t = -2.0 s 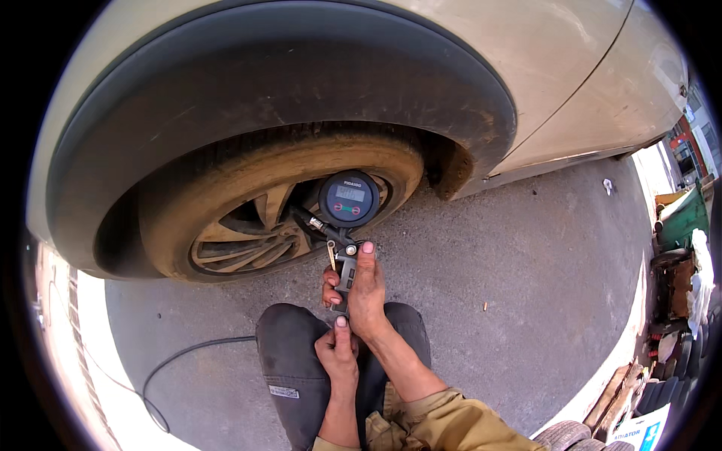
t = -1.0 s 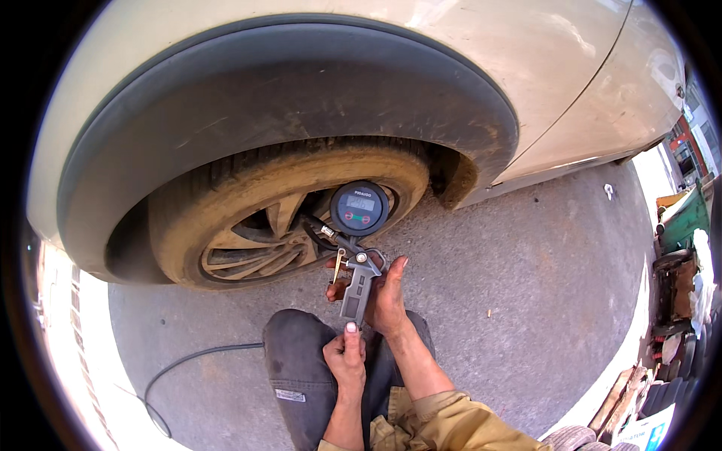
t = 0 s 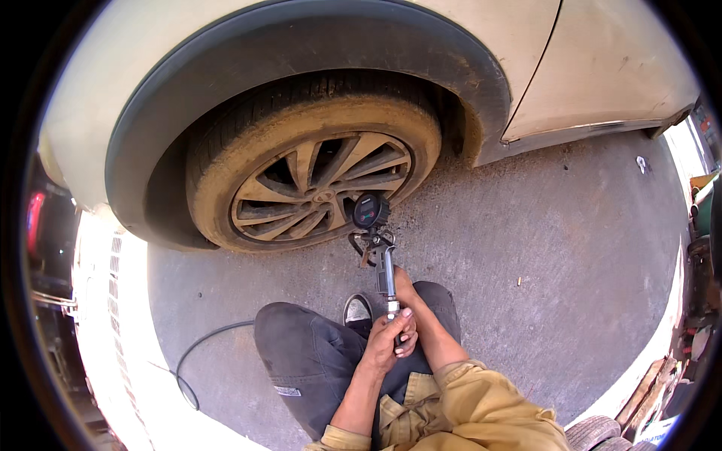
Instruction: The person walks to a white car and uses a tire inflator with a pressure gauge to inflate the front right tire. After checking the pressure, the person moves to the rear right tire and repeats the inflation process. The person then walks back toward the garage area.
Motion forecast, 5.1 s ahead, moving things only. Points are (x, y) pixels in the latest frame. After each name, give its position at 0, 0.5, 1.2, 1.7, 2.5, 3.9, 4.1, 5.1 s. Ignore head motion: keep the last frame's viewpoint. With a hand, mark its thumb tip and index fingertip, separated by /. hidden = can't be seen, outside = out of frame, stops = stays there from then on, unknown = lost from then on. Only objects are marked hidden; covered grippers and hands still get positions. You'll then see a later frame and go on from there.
tire inflator with digital pressure gauge: (377, 240) (342, 296) (294, 290) (294, 293) (301, 291) (299, 303) (344, 290) hidden
long black air hose: (201, 341) (228, 339) (237, 339) (238, 333) (243, 326) (280, 317) (207, 323) hidden
left hand: (400, 309)/(400, 330) (360, 320)/(379, 317) (288, 356)/(312, 354) (289, 360)/(314, 361) (298, 361)/(322, 362) (291, 370)/(317, 373) (341, 357)/(357, 367) unknown
right hand: (379, 265)/(382, 268) (379, 339)/(377, 324) (381, 176)/(389, 175) (383, 178)/(390, 174) (375, 183)/(387, 181) (387, 166)/(380, 174) (368, 213)/(358, 222) unknown

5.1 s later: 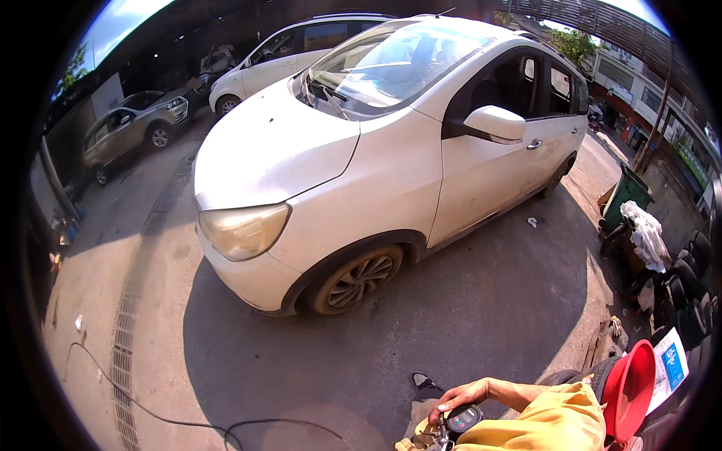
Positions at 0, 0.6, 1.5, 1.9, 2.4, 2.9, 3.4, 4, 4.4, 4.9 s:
tire inflator with digital pressure gauge: (453, 428) outside (131, 333) (104, 263) (80, 251) (67, 242) (58, 237) (53, 240) (44, 242) hidden
long black air hose: (231, 428) (132, 435) (66, 305) (62, 274) (66, 210) (60, 228) (56, 254) (43, 240) (61, 236) (46, 250)
left hand: outside outside (125, 341)/(134, 345) (94, 256)/(100, 260) (79, 251)/(83, 254) (69, 258)/(72, 261) (56, 237)/(57, 239) (50, 241)/(52, 244) (42, 244)/(43, 246) unknown
right hand: (438, 410)/(432, 423) outside (127, 318)/(129, 325) (112, 253)/(113, 260) (137, 234)/(136, 238) (139, 235)/(140, 238) (96, 234)/(98, 237) (59, 249)/(59, 251) (61, 227)/(61, 229) (42, 232)/(42, 234)

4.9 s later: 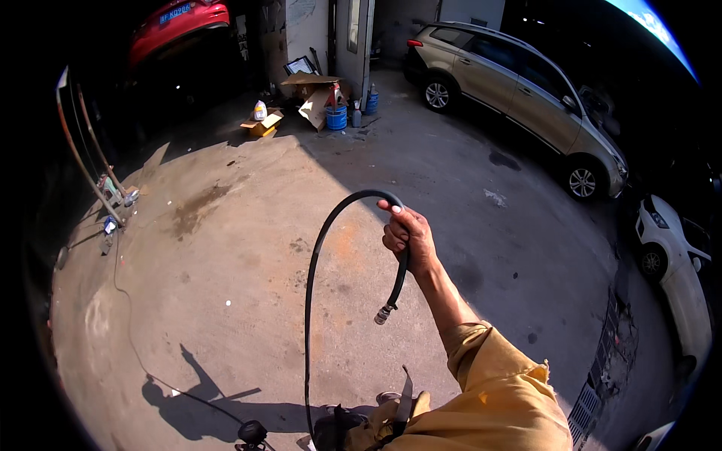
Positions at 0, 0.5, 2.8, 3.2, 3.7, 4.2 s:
tire inflator with digital pressure gauge: (250, 440) (117, 348) (72, 290) (48, 243) (64, 214) (66, 200)
long black air hose: (316, 248) (191, 298) (84, 236) (75, 228) (110, 285) (110, 285)
left hand: outside (118, 354)/(116, 353) (70, 292)/(70, 294) (49, 243)/(49, 243) (60, 213)/(60, 212) (61, 203)/(63, 203)
right hand: (400, 213)/(385, 213) (275, 313)/(278, 317) (84, 238)/(85, 239) (78, 222)/(79, 224) (69, 213)/(70, 217) (71, 194)/(71, 196)

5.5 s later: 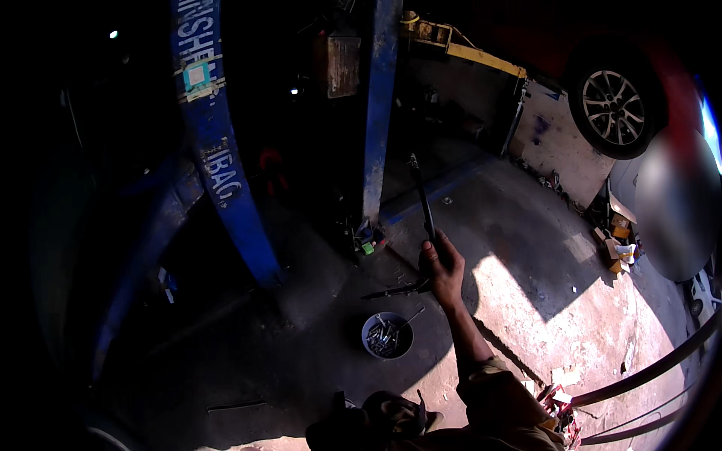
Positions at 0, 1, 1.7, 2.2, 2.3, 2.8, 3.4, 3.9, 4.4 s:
tire inflator with digital pressure gauge: (431, 271) (353, 64) (353, 77) (342, 65) (340, 69) (342, 76) hidden hidden hidden
left hand: (282, 426)/(285, 428) (285, 48)/(289, 50) (305, 36)/(300, 38) (303, 32)/(300, 33) (301, 31)/(298, 32) (305, 37)/(303, 40) (365, 110)/(365, 114) (419, 208)/(416, 211) (484, 230)/(483, 230)
right hand: (426, 244)/(430, 227) (347, 16)/(353, 17) (355, 41)/(360, 34) (350, 20)/(352, 19) (346, 24)/(349, 21) (345, 43)/(350, 35) (310, 297)/(307, 304) (425, 273)/(426, 278) (520, 271)/(516, 272)

